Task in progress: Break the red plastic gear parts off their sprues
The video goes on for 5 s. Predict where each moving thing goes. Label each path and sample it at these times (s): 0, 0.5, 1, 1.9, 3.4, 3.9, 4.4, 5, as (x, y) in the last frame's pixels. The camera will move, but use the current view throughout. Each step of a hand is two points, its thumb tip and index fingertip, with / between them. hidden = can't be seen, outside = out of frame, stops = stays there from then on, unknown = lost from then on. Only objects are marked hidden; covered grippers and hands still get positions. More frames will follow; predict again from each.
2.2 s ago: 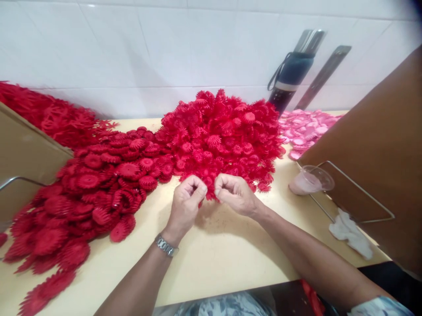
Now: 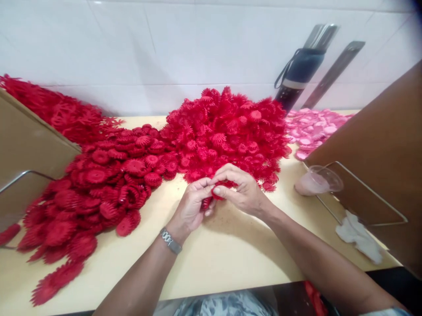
small stack of red gear-shaped pieces: (212, 193) (215, 187) (205, 183) (214, 185) (208, 189) (219, 188) (208, 187) (214, 185)
left hand: (220, 189)/(216, 189) (216, 184)/(215, 189) (207, 189)/(210, 173) (218, 185)/(215, 178) (215, 182)/(210, 187) (222, 183)/(216, 191) (216, 184)/(213, 187) (217, 178)/(209, 190)
right hand: (214, 189)/(210, 187) (222, 182)/(215, 181) (253, 158)/(245, 156) (218, 183)/(216, 185) (238, 163)/(232, 160) (221, 182)/(222, 188) (247, 157)/(243, 154) (211, 195)/(216, 186)

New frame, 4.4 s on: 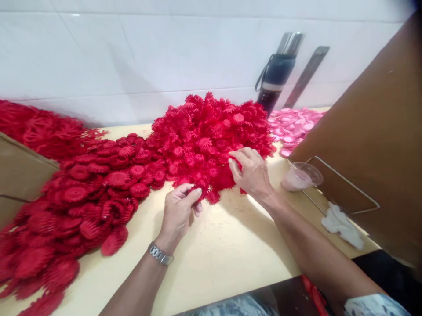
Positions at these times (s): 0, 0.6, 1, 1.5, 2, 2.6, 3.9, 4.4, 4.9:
small stack of red gear-shaped pieces: (196, 194) (202, 191) (202, 187) (206, 192) (201, 194) (196, 194) (195, 193) (201, 197) (205, 198)
right hand: (233, 160)/(229, 157) (198, 202)/(204, 193) (206, 190)/(207, 186) (210, 186)/(206, 186) (205, 194)/(204, 196) (242, 160)/(235, 152) (238, 161)/(233, 154) (200, 198)/(205, 198) (217, 179)/(217, 189)

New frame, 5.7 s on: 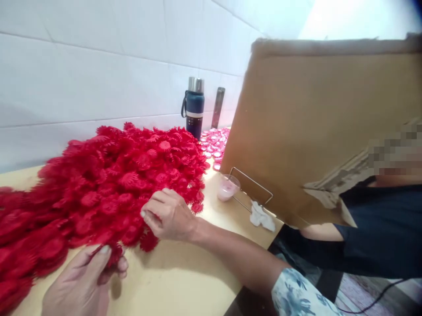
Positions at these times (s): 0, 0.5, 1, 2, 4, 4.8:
small stack of red gear-shaped pieces: (112, 255) (109, 264) (119, 260) (109, 256) hidden hidden
left hand: (115, 247)/(109, 248) (116, 246)/(105, 263) (119, 252)/(119, 263) (121, 247)/(118, 245) (92, 222)/(114, 194) (75, 242)/(110, 204)
right hand: (144, 213)/(147, 217) (134, 232)/(137, 239) (121, 250)/(126, 255) (206, 193)/(208, 190) (116, 207)/(118, 180) (97, 256)/(81, 217)

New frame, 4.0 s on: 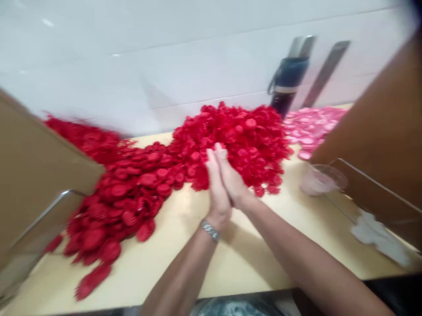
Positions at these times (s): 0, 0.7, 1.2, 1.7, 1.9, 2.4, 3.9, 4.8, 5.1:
left hand: (208, 162)/(218, 149) (198, 171)/(212, 156) (191, 168)/(212, 155) (206, 179)/(219, 180) (201, 178)/(213, 176) (218, 189)/(218, 183) (220, 186)/(216, 184) (223, 190)/(221, 191) (220, 188)/(218, 192)
right hand: (218, 158)/(218, 141) (212, 182)/(206, 156) (197, 198)/(197, 161) unknown

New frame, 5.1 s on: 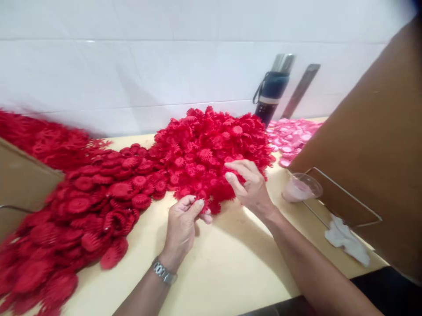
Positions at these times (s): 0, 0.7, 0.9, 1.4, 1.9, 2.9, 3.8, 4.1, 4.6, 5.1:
small stack of red gear-shaped pieces: (201, 206) (209, 207) (209, 208) (200, 204) (204, 205) (203, 207) (207, 197) (206, 200) (215, 206) hidden
left hand: (207, 200)/(205, 204) (211, 205)/(211, 211) (209, 205)/(210, 213) (204, 201)/(206, 203) (203, 199)/(201, 214) (202, 199)/(203, 215) (208, 204)/(206, 191) (203, 202)/(202, 195) (181, 192)/(180, 198) (205, 189)/(209, 192)
right hand: (229, 174)/(225, 168) (213, 198)/(210, 204) (215, 195)/(213, 201) (236, 172)/(232, 166) (203, 209)/(207, 210) (201, 209)/(204, 207) (207, 197)/(211, 205) (208, 198)/(217, 208) (208, 200)/(217, 206) (222, 168)/(221, 160)

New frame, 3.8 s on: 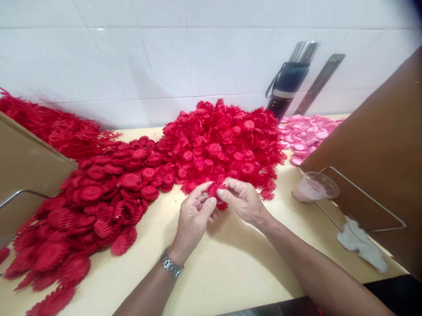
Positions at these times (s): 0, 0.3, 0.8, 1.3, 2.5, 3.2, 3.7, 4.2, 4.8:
small stack of red gear-shaped pieces: (216, 191) (215, 195) (224, 201) hidden (167, 201) (315, 178) (313, 179) (312, 179) (331, 171)
left hand: (217, 198)/(215, 185) (212, 196)/(211, 189) (190, 185)/(188, 192) (214, 183)/(218, 187) (151, 242)/(158, 237) (242, 221)/(244, 227) (240, 223)/(240, 229) (240, 223)/(240, 230) (214, 191)/(215, 193)
right hand: (217, 192)/(220, 200) (217, 192)/(225, 203) (217, 195)/(226, 201) (232, 163)/(231, 155) (171, 202)/(165, 200) (318, 180)/(312, 181) (321, 182)/(314, 184) (323, 184)/(320, 190) (330, 177)/(328, 175)

